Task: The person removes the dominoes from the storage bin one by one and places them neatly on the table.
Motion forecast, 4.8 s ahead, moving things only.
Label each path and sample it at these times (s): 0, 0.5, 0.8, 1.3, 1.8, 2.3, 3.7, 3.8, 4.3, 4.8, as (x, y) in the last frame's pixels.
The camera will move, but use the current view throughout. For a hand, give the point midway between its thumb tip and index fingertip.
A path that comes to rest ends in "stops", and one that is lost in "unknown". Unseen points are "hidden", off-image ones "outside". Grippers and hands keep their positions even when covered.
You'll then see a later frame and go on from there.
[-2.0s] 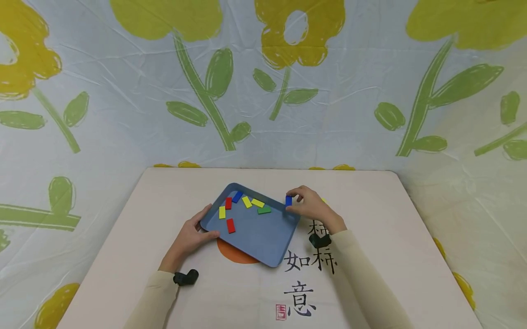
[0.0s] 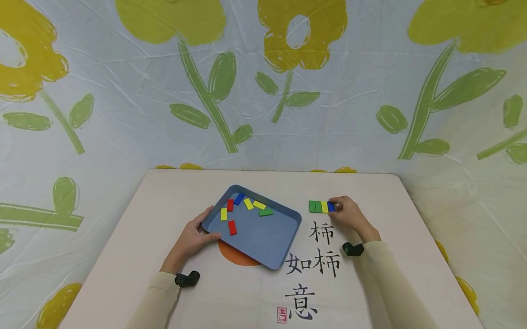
green domino: (266, 212) (266, 212) (266, 212) (266, 212) (266, 212) (266, 212) (258, 220) (257, 221) stops
right hand: (331, 208) (331, 208) (331, 208) (332, 201) (309, 199) (284, 208) (255, 224) (253, 225) (252, 222) (252, 220)

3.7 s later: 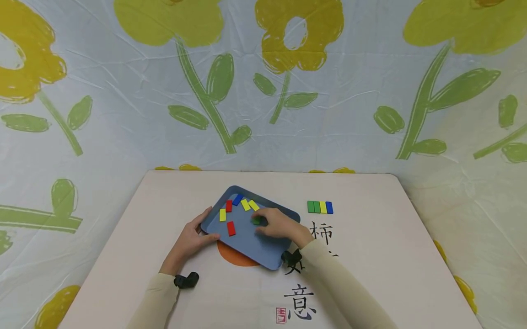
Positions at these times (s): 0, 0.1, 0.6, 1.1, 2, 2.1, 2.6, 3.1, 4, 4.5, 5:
green domino: (257, 220) (256, 221) (254, 221) (253, 219) (259, 211) (263, 207) (288, 199) (308, 197) (332, 204) (336, 206) (336, 207)
right hand: (254, 225) (252, 226) (251, 223) (251, 221) (258, 212) (262, 209) (288, 200) (308, 198) (332, 205) (337, 207) (336, 208)

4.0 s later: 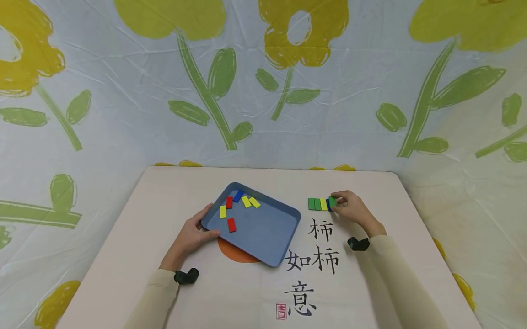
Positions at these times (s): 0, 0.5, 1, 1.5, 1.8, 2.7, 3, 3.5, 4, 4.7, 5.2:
yellow domino: (254, 202) (254, 202) (254, 202) (254, 202) (254, 202) (254, 202) (254, 202) (255, 203) (252, 212) stops
right hand: (333, 203) (338, 205) (337, 206) (338, 206) (337, 205) (304, 192) (275, 194) (252, 207) (248, 214) stops

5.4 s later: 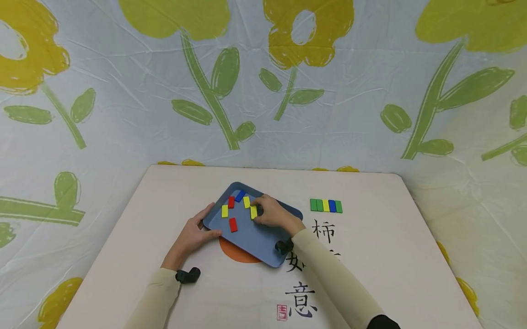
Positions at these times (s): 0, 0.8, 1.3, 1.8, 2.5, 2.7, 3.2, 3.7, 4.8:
yellow domino: (254, 212) (263, 201) (279, 195) (298, 194) (324, 195) (331, 196) (344, 201) (346, 205) (346, 205)
right hand: (252, 213) (262, 202) (279, 196) (298, 194) (324, 195) (331, 197) (345, 202) (347, 207) (347, 207)

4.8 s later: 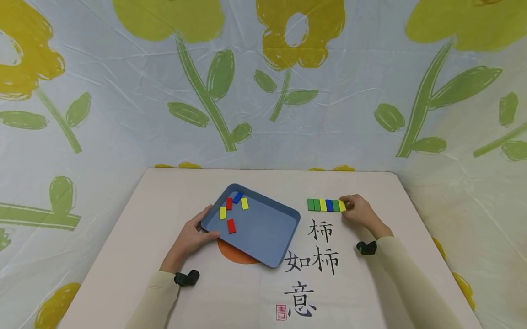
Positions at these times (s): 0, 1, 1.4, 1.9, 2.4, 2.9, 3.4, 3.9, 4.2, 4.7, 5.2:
yellow domino: (245, 204) (245, 204) (245, 204) (245, 204) (245, 204) (244, 204) (241, 208) (241, 208) (241, 209) (247, 207) (259, 198)
right hand: (344, 207) (328, 196) (292, 195) (257, 201) (244, 207) (243, 206) (240, 208) (239, 208) (239, 210) (244, 208) (258, 201)

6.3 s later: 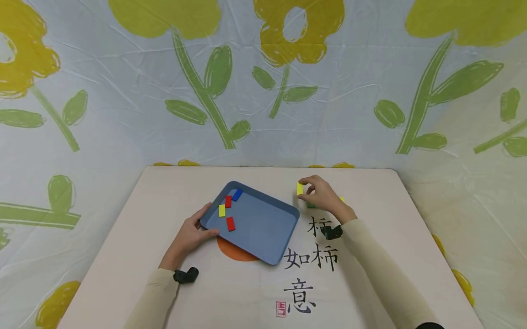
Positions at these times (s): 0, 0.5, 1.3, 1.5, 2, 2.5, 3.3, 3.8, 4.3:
yellow domino: (300, 189) (314, 189) (337, 197) (342, 199) (349, 202) (348, 203) (348, 203) (348, 203) hidden
right hand: (299, 191) (314, 191) (337, 199) (342, 200) (350, 204) (348, 205) (349, 204) (351, 198) (336, 197)

